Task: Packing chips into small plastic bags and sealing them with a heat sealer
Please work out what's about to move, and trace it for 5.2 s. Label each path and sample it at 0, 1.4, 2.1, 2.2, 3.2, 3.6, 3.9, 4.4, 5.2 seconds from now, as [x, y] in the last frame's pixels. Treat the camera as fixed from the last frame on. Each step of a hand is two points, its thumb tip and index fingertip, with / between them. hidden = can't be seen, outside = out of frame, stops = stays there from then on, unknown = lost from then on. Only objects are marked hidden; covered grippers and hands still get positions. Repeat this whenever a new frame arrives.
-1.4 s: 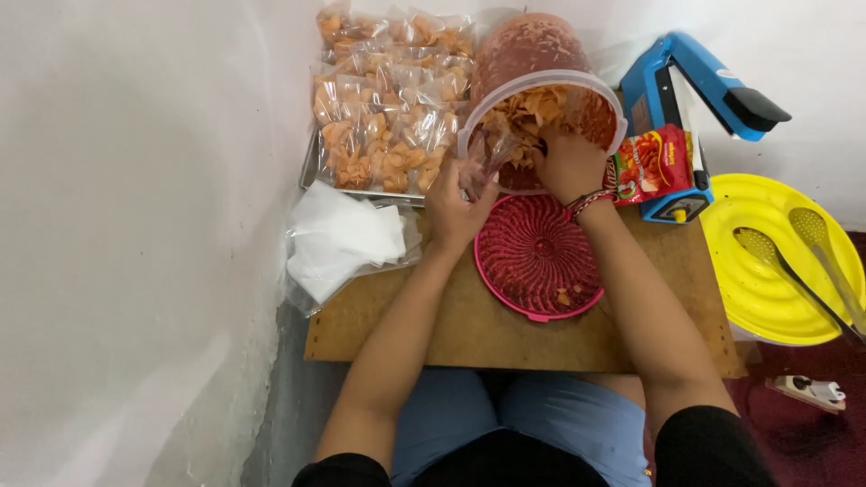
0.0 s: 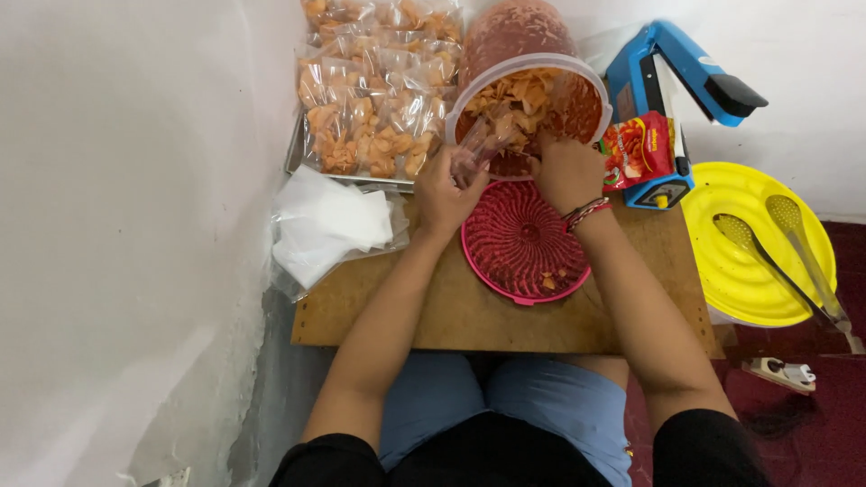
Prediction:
small clear plastic bag: [482, 143] [490, 142] [494, 142] [490, 144] [496, 144] [518, 157] [519, 163] [523, 162] [493, 143]
small metal tongs with black handle: [533, 160] hidden [543, 145] [540, 152] [551, 154] [638, 176] [634, 158] [621, 149] [557, 164]
left hand: [483, 166]/[468, 158] [487, 168]/[469, 159] [487, 171]/[470, 159] [488, 167]/[471, 160] [492, 167]/[473, 161] [500, 188]/[487, 173] [505, 194]/[493, 183] [512, 201]/[500, 185] [506, 176]/[481, 161]
right hand: [535, 162]/[549, 148] [552, 139]/[556, 128] [550, 154]/[560, 142] [548, 161]/[563, 150] [557, 163]/[569, 153] [646, 192]/[663, 174] [645, 173]/[661, 142] [645, 165]/[656, 126] [569, 170]/[580, 155]

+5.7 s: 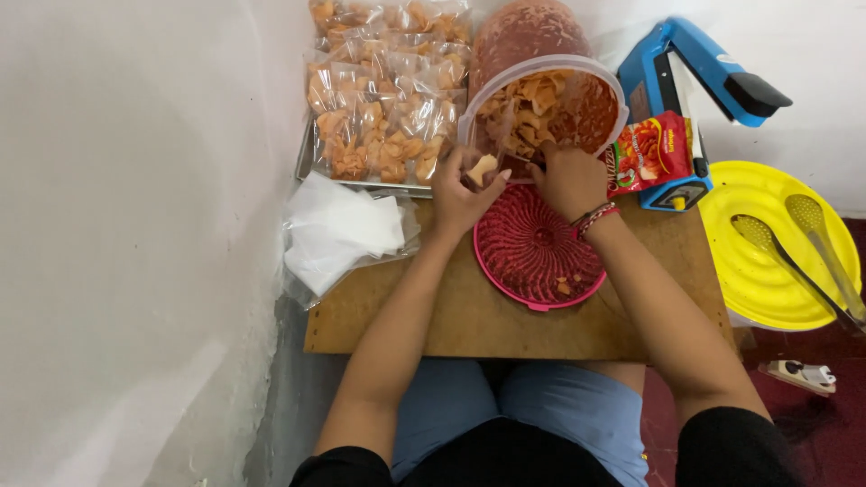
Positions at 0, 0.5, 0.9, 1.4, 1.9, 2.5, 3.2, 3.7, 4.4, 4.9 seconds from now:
small clear plastic bag: [487, 146] [487, 147] [488, 147] [505, 149] [522, 162] [539, 174] [545, 176] [544, 174] [542, 173] [506, 151]
small metal tongs with black handle: [533, 160] [540, 154] [546, 149] [613, 135] [615, 129] [647, 135] [635, 130] [647, 122] [650, 134] [610, 164]
left hand: [508, 172]/[482, 163] [507, 173]/[482, 166] [510, 173]/[485, 165] [509, 184]/[488, 172] [531, 207]/[511, 187] [539, 231]/[517, 205] [542, 236]/[535, 202] [543, 233]/[523, 208] [544, 231]/[534, 192] [488, 174]/[502, 176]
right hand: [538, 166]/[548, 153] [544, 161]/[546, 151] [553, 153]/[554, 147] [623, 146]/[627, 128] [634, 143]/[627, 118] [683, 148]/[660, 131] [672, 138]/[653, 112] [679, 137]/[660, 110] [681, 145]/[678, 112] [626, 172]/[638, 160]

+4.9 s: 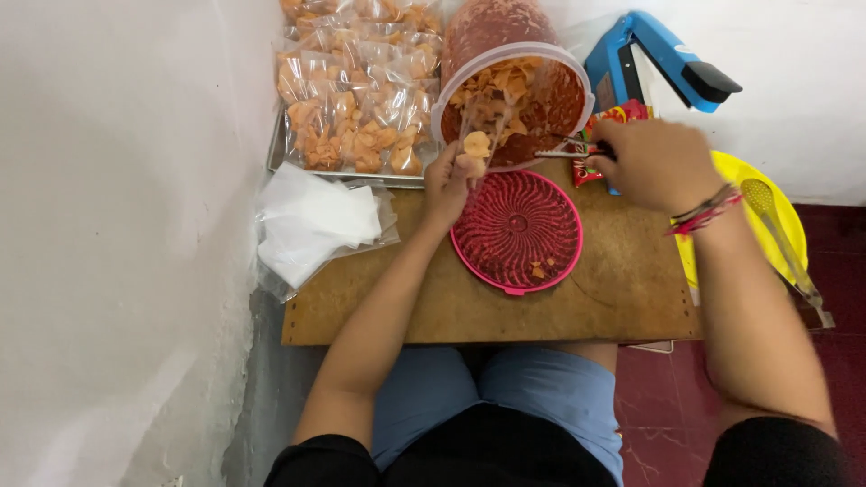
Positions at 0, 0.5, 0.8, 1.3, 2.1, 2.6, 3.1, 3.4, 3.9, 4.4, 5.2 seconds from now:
small clear plastic bag: [480, 139] [505, 122] [534, 150] [531, 175] [527, 196] [527, 187] [530, 190] [530, 184] [525, 183] [479, 140] [458, 140]
small metal tongs with black handle: [579, 149] [595, 142] [594, 152] [589, 154] [583, 156] [584, 155] [589, 155] [584, 152] [585, 158] [589, 133] [504, 125]
left hand: [463, 161]/[478, 165] [508, 165]/[508, 151] [526, 191]/[516, 176] [538, 210]/[533, 179] [531, 183]/[528, 170] [534, 185]/[531, 176] [527, 167]/[538, 162] [532, 177]/[536, 173] [551, 204]/[544, 165] [491, 156]/[488, 136] [483, 158]/[444, 120]
right hand: [594, 156]/[605, 144] [575, 165]/[580, 159] [561, 171]/[569, 159] [555, 173]/[556, 167] [551, 174]/[551, 171] [553, 174]/[553, 171] [558, 169]/[558, 165] [553, 172]/[555, 165] [552, 175]/[556, 171] [594, 150]/[578, 147] [506, 132]/[516, 121]

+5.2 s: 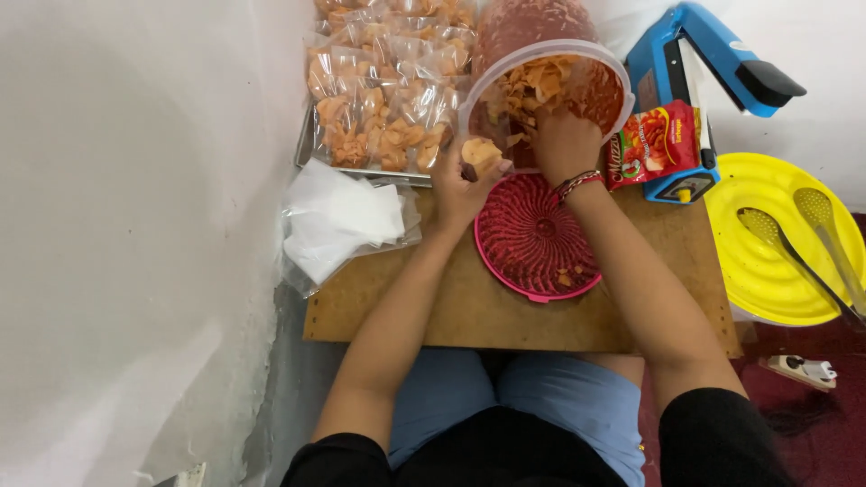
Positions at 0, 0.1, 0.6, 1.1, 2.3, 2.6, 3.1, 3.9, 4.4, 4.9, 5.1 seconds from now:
small clear plastic bag: [483, 141] [484, 141] [480, 144] [482, 141] [484, 145] [519, 162] [534, 174] [520, 147] [513, 142] [511, 152] [504, 153]
small metal tongs with black handle: [533, 124] [535, 125] [542, 120] [550, 134] [574, 138] [665, 137] [626, 156] [590, 127] [599, 117] [619, 153] [600, 160]
left hand: [508, 161]/[469, 119] [508, 162]/[476, 129] [510, 167]/[480, 139] [506, 167]/[482, 145] [514, 171]/[482, 153] [534, 198]/[508, 176] [546, 211]/[517, 183] [526, 181]/[501, 166] [522, 175]/[497, 163] [535, 187]/[502, 165] [533, 178]/[501, 158]
right hand: [534, 132]/[546, 120] [536, 133]/[547, 123] [554, 134]/[563, 123] [552, 144]/[565, 135] [586, 150]/[590, 138] [673, 158]/[674, 145] [627, 175]/[627, 164] [585, 141]/[595, 131] [599, 130]/[606, 122] [617, 168]/[627, 152] [602, 181]/[616, 162]

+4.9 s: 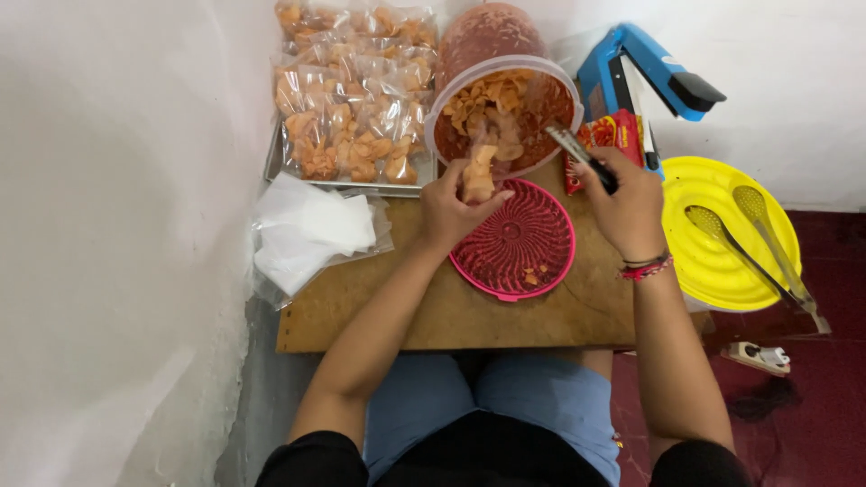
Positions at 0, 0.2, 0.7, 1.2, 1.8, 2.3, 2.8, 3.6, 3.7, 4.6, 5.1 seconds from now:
small clear plastic bag: [483, 160] [477, 161] [451, 142] [439, 138] [440, 139] [466, 146] [482, 161] [474, 144] [479, 143] [501, 182] [518, 187]
small metal tongs with black handle: [582, 157] [569, 164] [538, 167] [497, 156] [500, 152] [556, 141] [547, 149] [580, 191] [579, 206] [595, 210] [606, 197]
left hand: [507, 191]/[475, 172] [505, 183]/[474, 165] [457, 154]/[451, 158] [455, 143]/[440, 146] [456, 148]/[444, 147] [487, 171]/[463, 158] [501, 190]/[476, 168] [469, 155]/[472, 152] [480, 155]/[479, 154] [528, 185]/[519, 167] [536, 201]/[529, 176]
right hand: [581, 170]/[589, 156] [569, 183]/[580, 165] [544, 181]/[549, 170] [506, 168]/[521, 154] [508, 168]/[518, 153] [569, 163]/[576, 145] [552, 160]/[560, 144] [573, 204]/[585, 186] [575, 225]/[583, 204] [597, 221]/[603, 206] [547, 173]/[540, 174]

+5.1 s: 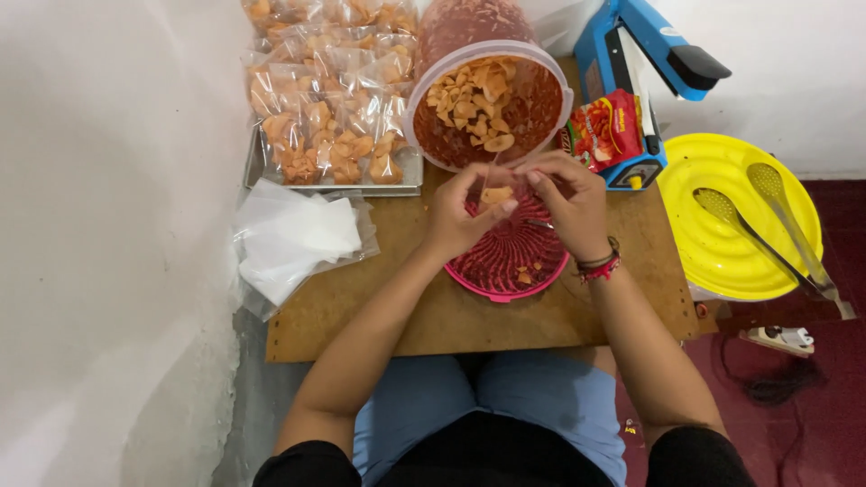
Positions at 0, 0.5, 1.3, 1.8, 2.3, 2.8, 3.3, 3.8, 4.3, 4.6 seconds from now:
small clear plastic bag: [497, 191] [497, 200] [489, 188] [487, 186] [488, 184] [491, 189] [499, 189] [507, 208] [515, 222] [517, 227]
red seasoning packet: [604, 131] [604, 131] [605, 129] [599, 120] [590, 116] [574, 127] stops
left hand: [515, 205]/[508, 177] [482, 169]/[494, 167] [487, 175]/[486, 163] [487, 172]/[485, 161] [485, 173]/[485, 162] [490, 177]/[489, 163] [493, 174]/[494, 163] [493, 182]/[506, 177] [488, 180]/[502, 149] [482, 183]/[513, 173]
right hand: [527, 174]/[520, 174] [525, 164]/[522, 166] [579, 153]/[589, 153] [558, 170]/[578, 151] [549, 163]/[575, 139] [569, 160]/[552, 163] [509, 205]/[511, 178] [526, 181]/[520, 181] [531, 178]/[531, 163] [543, 183]/[536, 173]

